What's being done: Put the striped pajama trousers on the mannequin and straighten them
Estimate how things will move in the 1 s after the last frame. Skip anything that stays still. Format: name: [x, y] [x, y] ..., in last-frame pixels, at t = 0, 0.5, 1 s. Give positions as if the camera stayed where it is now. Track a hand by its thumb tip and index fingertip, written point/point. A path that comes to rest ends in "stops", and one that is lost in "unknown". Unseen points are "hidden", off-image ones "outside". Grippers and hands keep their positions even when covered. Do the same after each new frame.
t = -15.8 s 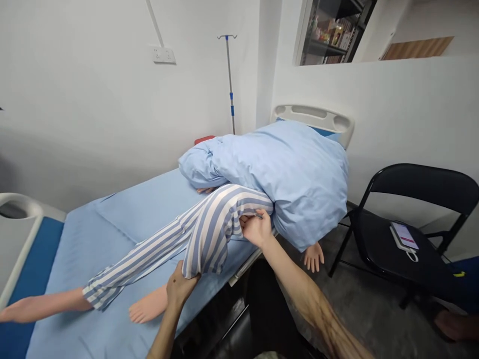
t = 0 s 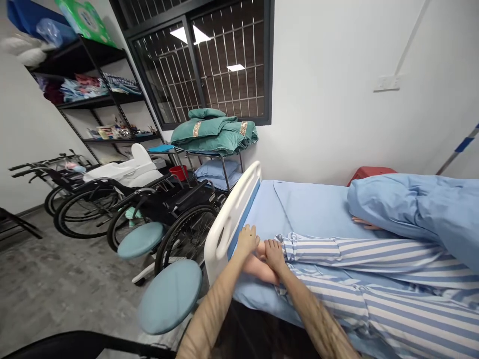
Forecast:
full-body patient mannequin: [438, 294] outside [444, 304]
left hand: [256, 238]/[254, 230] [247, 247]/[246, 252] [249, 236]/[246, 240]
right hand: [264, 254]/[265, 245] [261, 261]/[260, 264] [262, 257]/[262, 262]

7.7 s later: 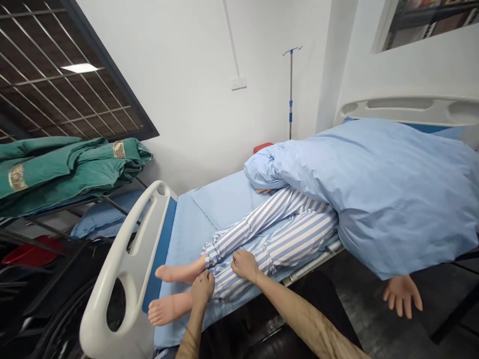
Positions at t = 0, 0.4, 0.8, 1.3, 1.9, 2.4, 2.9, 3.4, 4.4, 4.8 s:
left hand: [210, 275]/[211, 277] [211, 274]/[213, 279] [206, 233]/[209, 233] [206, 248]/[206, 252] [205, 247]/[206, 251] [206, 231]/[212, 238] [212, 234]/[216, 238] [216, 234]/[219, 238] unknown
right hand: [235, 261]/[234, 262] [236, 260]/[236, 261] [236, 263]/[234, 262] [226, 259]/[227, 262] [209, 242]/[212, 245] [210, 233]/[212, 240] [206, 225]/[208, 233] [216, 230]/[217, 237] [219, 219]/[223, 224] [230, 213]/[235, 220]

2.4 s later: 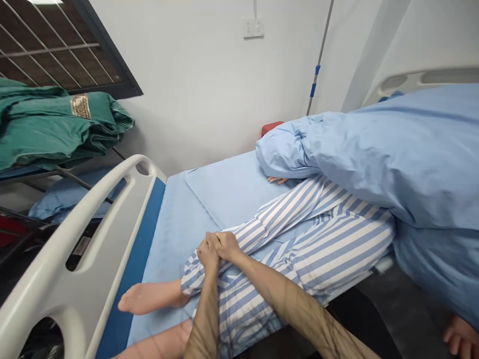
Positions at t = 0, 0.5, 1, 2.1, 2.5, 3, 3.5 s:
blue and white striped pajama trousers: [284, 249] [285, 246] [290, 245] [294, 250] [292, 244] [288, 243] [285, 246]
left hand: [205, 232]/[213, 243] [213, 235]/[219, 240] [219, 236]/[222, 241] unknown
right hand: [211, 235]/[213, 245] [205, 226]/[208, 236] [220, 232]/[221, 239] [226, 219]/[231, 225] [241, 208]/[246, 219] [244, 204]/[248, 214] [245, 209]/[249, 212]

